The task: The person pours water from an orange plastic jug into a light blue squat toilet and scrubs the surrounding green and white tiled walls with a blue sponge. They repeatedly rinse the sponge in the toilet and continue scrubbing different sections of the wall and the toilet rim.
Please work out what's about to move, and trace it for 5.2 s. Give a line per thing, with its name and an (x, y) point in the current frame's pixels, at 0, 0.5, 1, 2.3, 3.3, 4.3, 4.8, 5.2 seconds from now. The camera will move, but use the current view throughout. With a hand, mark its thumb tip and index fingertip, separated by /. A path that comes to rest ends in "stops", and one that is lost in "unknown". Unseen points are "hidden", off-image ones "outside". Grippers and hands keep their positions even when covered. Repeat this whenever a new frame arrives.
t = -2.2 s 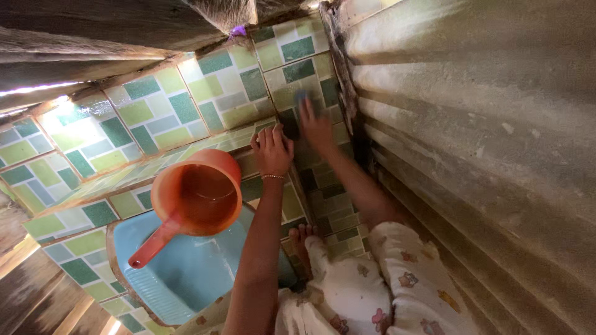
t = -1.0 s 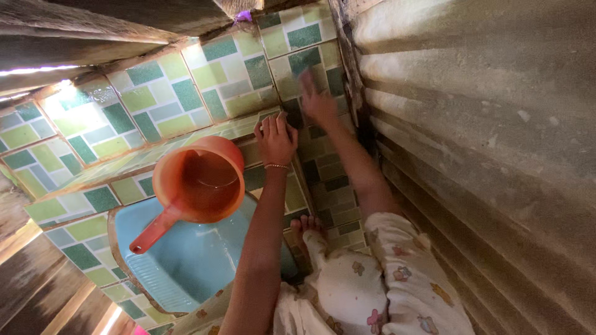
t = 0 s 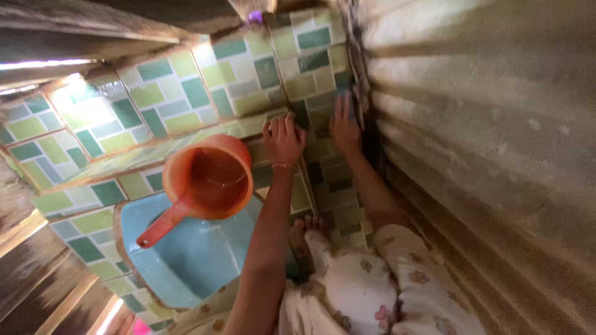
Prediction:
orange plastic water dipper: (206, 181) (206, 181) (206, 181) (228, 158) (237, 127) (237, 127) (237, 127) (242, 122)
blue scrub brush: (343, 102) (321, 70) (297, 120) (282, 153) (309, 118) (293, 61) (326, 89) (340, 135)
left hand: (296, 126)/(291, 116) (298, 128)/(292, 117) (263, 195)/(256, 186) (187, 177)/(190, 159) (194, 143)/(196, 128) (188, 143)/(192, 127) (187, 141)/(195, 127) (192, 136)/(198, 120)
right hand: (335, 118)/(341, 99) (317, 82)/(330, 60) (311, 129)/(293, 97) (298, 166)/(285, 141) (314, 130)/(310, 115) (302, 79)/(288, 64) (327, 107)/(323, 88) (333, 148)/(334, 128)

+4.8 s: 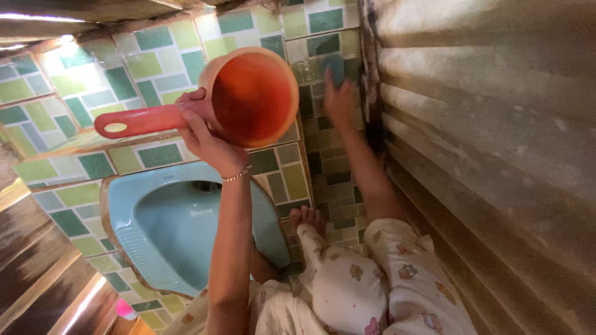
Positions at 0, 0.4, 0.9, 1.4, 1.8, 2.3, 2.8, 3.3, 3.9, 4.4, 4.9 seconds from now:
orange plastic water dipper: (239, 100) (245, 95) (244, 98) (236, 107) (237, 116) (247, 122) (267, 133) (256, 126) (261, 120) (250, 121) (253, 113)
blue scrub brush: (333, 71) (345, 121) (351, 62) (313, 64) (314, 131) (349, 118) (286, 147) (347, 135) (312, 137) (304, 119) (301, 110)
left hand: (184, 110)/(193, 95) (189, 105)/(197, 89) (190, 109)/(197, 93) (177, 124)/(183, 105) (174, 135)/(179, 113) (204, 143)/(211, 125) (231, 154)/(233, 135) (199, 159)/(202, 133) (206, 143)/(208, 121) (195, 141)/(195, 119) (198, 131)/(201, 111)
right hand: (333, 91)/(331, 70) (336, 134)/(339, 113) (335, 82)/(350, 58) (313, 88)/(312, 67) (311, 141)/(326, 130) (354, 136)/(359, 105) (285, 165)/(282, 138) (367, 138)/(352, 139) (319, 129)/(316, 122) (310, 115)/(309, 107) (305, 103)/(305, 100)

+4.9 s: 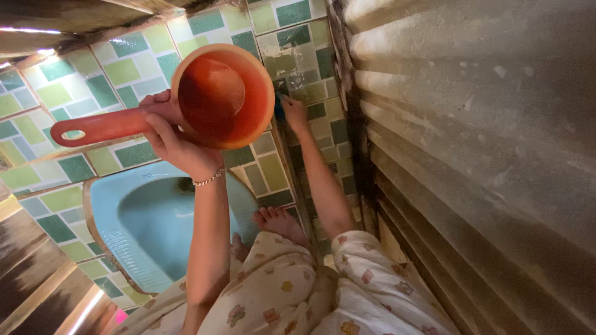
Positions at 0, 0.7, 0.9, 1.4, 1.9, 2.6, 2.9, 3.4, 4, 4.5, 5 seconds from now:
blue scrub brush: (278, 105) (278, 106) (281, 114) (279, 111) (273, 104) (286, 138) (278, 114) (281, 127) (281, 130) (284, 145) (285, 156)
left hand: (148, 117)/(153, 98) (143, 115)/(152, 99) (146, 113)/(152, 97) (144, 118)/(149, 100) (143, 120)/(151, 103) (144, 121)/(150, 104) (146, 119)/(156, 102) (148, 119)/(154, 99) (155, 120)/(159, 99) (152, 121)/(159, 102) (157, 126)/(164, 104)
right hand: (281, 97)/(282, 95) (282, 100)/(281, 94) (285, 107)/(282, 99) (283, 110)/(280, 100) (279, 104)/(280, 95) (293, 136)/(294, 127) (283, 105)/(283, 101) (287, 125)/(285, 119) (286, 127)/(287, 127) (290, 145)/(290, 140) (295, 164)/(292, 155)

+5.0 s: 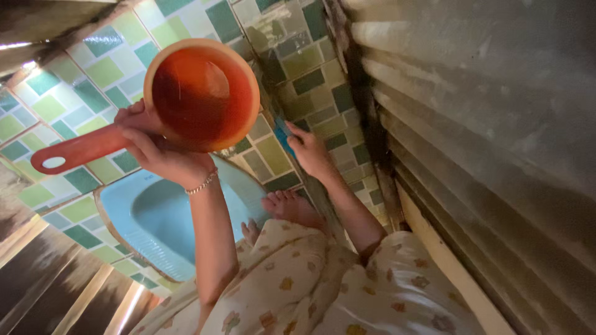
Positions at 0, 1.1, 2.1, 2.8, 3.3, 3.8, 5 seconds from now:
orange plastic water dipper: (191, 101) (177, 112) (174, 130) (174, 132) (173, 137) (179, 132) (165, 118)
blue scrub brush: (284, 136) (271, 32) (314, 118) (325, 104) (323, 126) (333, 92) outside
left hand: (123, 135)/(128, 109) (110, 150)/(113, 127) (111, 168)/(113, 146) (109, 176)/(112, 151) (106, 180)/(105, 154) (116, 170)/(115, 147) (107, 156)/(109, 133)
right hand: (296, 143)/(292, 133) (285, 61)/(270, 34) (327, 135)/(309, 121) (329, 122)/(319, 101) (330, 146)/(318, 124) (318, 107)/(324, 87) (291, 21)/outside

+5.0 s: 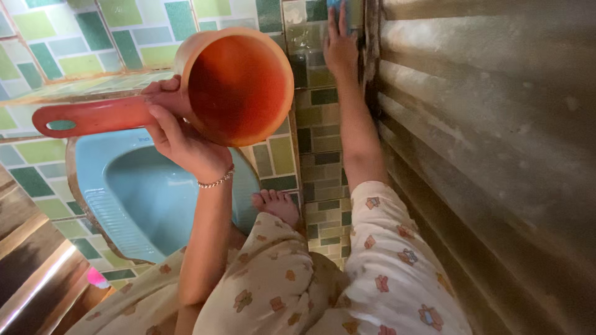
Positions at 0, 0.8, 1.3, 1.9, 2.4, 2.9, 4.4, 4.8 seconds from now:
orange plastic water dipper: (223, 90) (236, 106) (244, 118) (260, 126) (262, 131) (269, 136) (262, 128) (272, 125)
blue scrub brush: (336, 9) (344, 69) (340, 81) (305, 127) (306, 151) (305, 126) (334, 155) (341, 84)
left hand: (153, 110)/(159, 86) (168, 121)/(174, 96) (172, 138)/(181, 111) (191, 142)/(194, 113) (192, 150)/(195, 120) (196, 152)/(202, 123) (188, 144)/(193, 115) (203, 138)/(208, 112)
right hand: (329, 37)/(334, 7) (334, 91)/(338, 69) (329, 105)/(335, 78) (306, 141)/(298, 123) (307, 180)/(304, 150) (303, 151)/(301, 130) (326, 172)/(330, 151) (331, 112)/(338, 88)

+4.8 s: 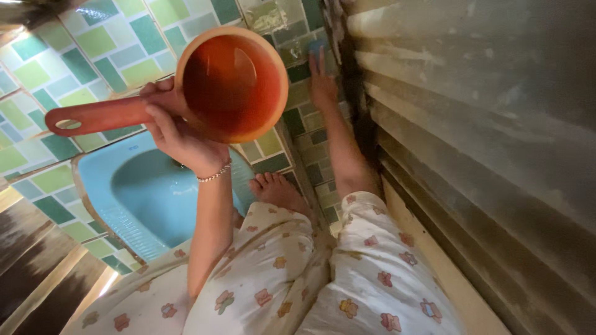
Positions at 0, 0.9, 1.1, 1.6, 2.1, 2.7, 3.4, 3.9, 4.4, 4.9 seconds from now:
orange plastic water dipper: (219, 87) (200, 102) (200, 100) (200, 95) (216, 94) (227, 89) (231, 86) (248, 88) (245, 90) (239, 87)
blue scrub brush: (317, 55) (336, 95) (339, 121) (276, 71) (281, 109) (282, 117) (280, 107) (283, 112) (287, 129) (301, 151)
left hand: (148, 109)/(150, 86) (128, 131)/(131, 104) (127, 131)/(131, 105) (129, 128)/(125, 99) (148, 120)/(147, 94) (158, 111)/(160, 86) (158, 107)/(162, 79) (178, 104)/(184, 80) (176, 106)/(181, 81) (171, 104)/(172, 77)
right hand: (315, 86)/(315, 60) (329, 122)/(333, 96) (323, 140)/(327, 119) (278, 59)/(274, 54) (282, 106)/(280, 90) (282, 110)/(280, 92) (283, 103)/(280, 95) (285, 107)/(283, 95) (291, 137)/(292, 120) (300, 149)/(301, 137)

